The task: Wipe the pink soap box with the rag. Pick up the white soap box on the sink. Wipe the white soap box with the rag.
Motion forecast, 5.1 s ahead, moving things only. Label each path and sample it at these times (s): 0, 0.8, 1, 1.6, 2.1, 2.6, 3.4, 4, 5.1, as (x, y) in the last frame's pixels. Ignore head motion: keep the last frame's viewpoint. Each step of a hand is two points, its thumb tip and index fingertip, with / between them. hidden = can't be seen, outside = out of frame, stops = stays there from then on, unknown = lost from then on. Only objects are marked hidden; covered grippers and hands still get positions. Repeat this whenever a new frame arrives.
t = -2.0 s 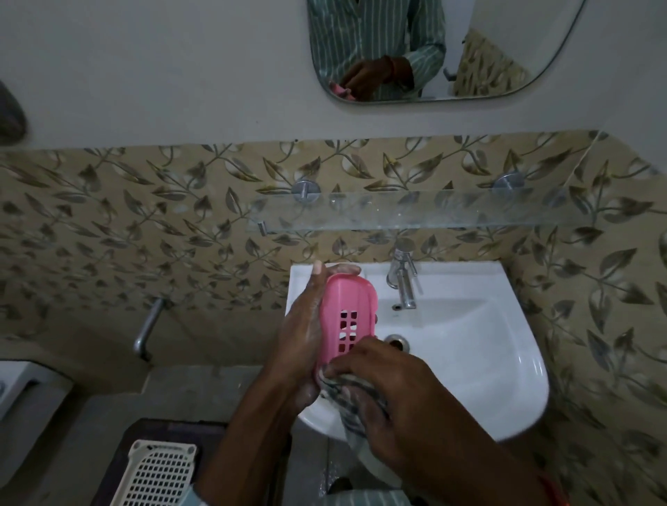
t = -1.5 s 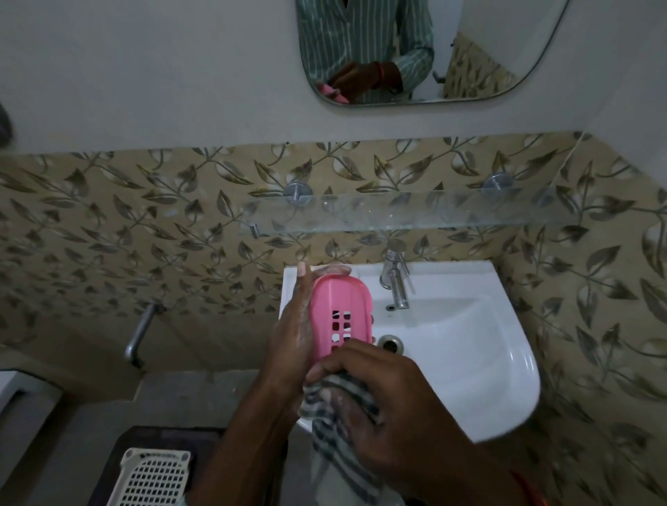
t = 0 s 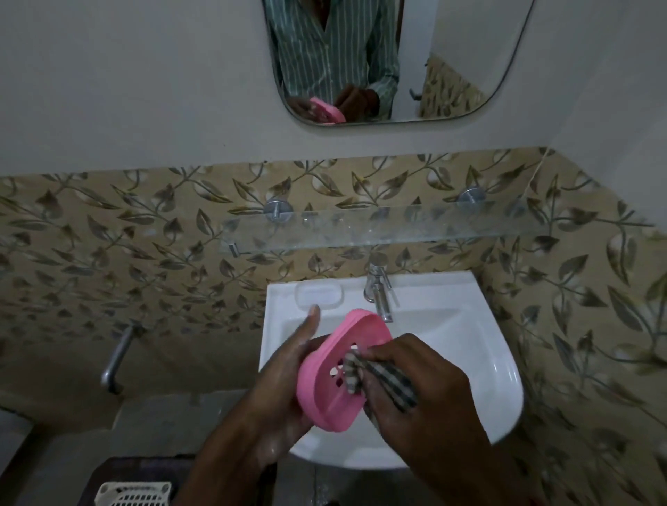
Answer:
pink soap box: (342, 369) (343, 351) (335, 372) (287, 366) (275, 379) (273, 357) (325, 346) (373, 337) hidden
white soap box with floral print: (319, 294) (319, 294) (319, 294) (319, 294) (315, 291) (305, 342) (337, 364) (341, 356) (327, 370)
green and white checked rag: (380, 380) (349, 439) (360, 396) (368, 383) (342, 337) (365, 367) (361, 343) (340, 395) (337, 335)
left hand: (328, 314)/(370, 346) (327, 320)/(353, 302) (327, 333)/(348, 318) (283, 344)/(267, 315) (279, 359)/(282, 349) (272, 321)/(286, 336) (304, 314)/(357, 326) (330, 312)/(355, 335) (319, 301)/(345, 319)
right hand: (356, 384)/(359, 351) (323, 391)/(324, 381) (347, 347)/(355, 338) (355, 335)/(353, 332) (328, 290)/(344, 301) (332, 328)/(344, 338) (354, 357)/(353, 331) (331, 384)/(322, 373) (329, 328)/(338, 327)

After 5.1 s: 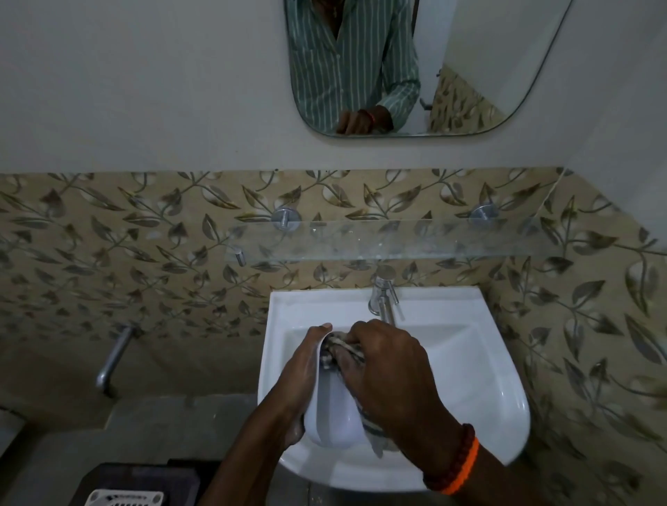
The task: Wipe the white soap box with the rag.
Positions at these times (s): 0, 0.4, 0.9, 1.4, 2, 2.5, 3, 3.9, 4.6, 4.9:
pink soap box: hidden hidden (325, 305) (322, 304) (326, 335) (324, 326) (327, 329) (309, 322) (331, 332) (329, 337)
white soap box with floral print: (335, 394) (316, 407) (313, 364) (314, 363) (292, 356) (333, 383) (325, 403) (338, 371) (345, 398) (348, 391)
green and white checked rag: (346, 357) (334, 362) (321, 417) (320, 446) (332, 408) (411, 415) (324, 379) (371, 397) (353, 368) (389, 376)
left hand: (328, 320)/(354, 339) (315, 326)/(341, 341) (295, 313)/(314, 314) (289, 317)/(306, 298) (261, 315)/(295, 321) (310, 321)/(339, 335) (303, 329)/(337, 360) (289, 331)/(335, 358) (314, 333)/(356, 376) unknown
right hand: (338, 349)/(347, 349) (324, 349)/(326, 344) (325, 392)/(329, 392) (315, 407)/(313, 414) (300, 430)/(310, 380) (350, 388)/(374, 384) (322, 392)/(319, 344) (346, 376)/(355, 363) (328, 370)/(338, 337) (372, 345)/(368, 349)

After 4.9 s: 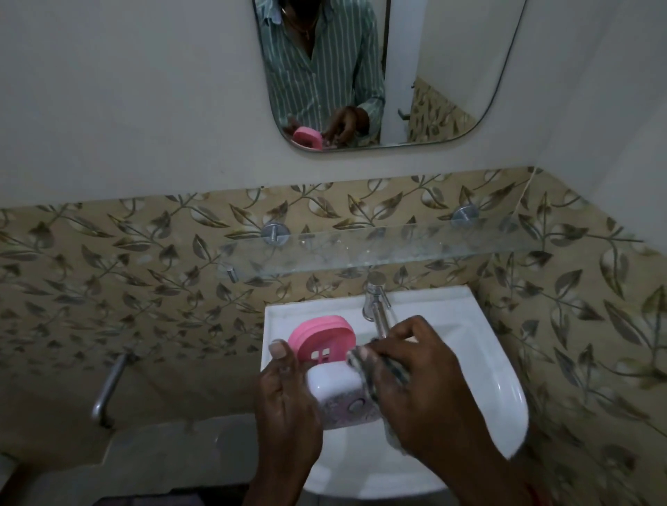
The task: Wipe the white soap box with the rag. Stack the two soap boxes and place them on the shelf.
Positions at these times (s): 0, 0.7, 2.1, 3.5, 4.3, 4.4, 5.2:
pink soap box: (321, 343) (317, 354) (321, 329) (368, 312) (366, 373) (365, 377) (381, 374)
white soap box with floral print: (343, 393) (356, 380) (340, 362) (401, 376) (403, 365) (400, 368) (376, 345)
green and white checked rag: (381, 376) (408, 431) (327, 391) (457, 421) (462, 396) (460, 398) (456, 446)
right hand: (362, 347)/(360, 351) (403, 347)/(386, 340) (336, 395)/(323, 375) (390, 452)/(415, 368) (412, 433)/(422, 362) (408, 437)/(419, 364) (414, 370)/(448, 412)

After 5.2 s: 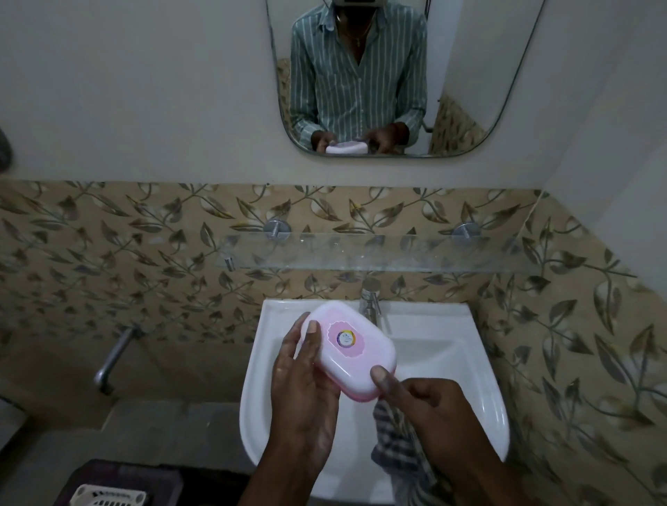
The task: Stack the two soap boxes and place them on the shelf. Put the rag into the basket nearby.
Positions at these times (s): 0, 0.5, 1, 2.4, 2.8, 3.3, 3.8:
pink soap box: (349, 376) (376, 300) (370, 252) (363, 250) (363, 250) hidden hidden
white soap box with floral print: (349, 347) (377, 276) (371, 232) (363, 234) (363, 234) hidden hidden
green and white checked rag: (404, 454) (439, 361) (412, 281) (302, 371) (51, 461) outside outside
left hand: (318, 327)/(320, 318) (354, 277)/(349, 277) (363, 228)/(349, 250) (301, 359)/(305, 365) (6, 500)/(21, 483) outside outside
right hand: (373, 374)/(407, 422) (410, 276)/(412, 305) (394, 219)/(410, 242) (319, 334)/(296, 325) (77, 399)/(38, 412) outside outside

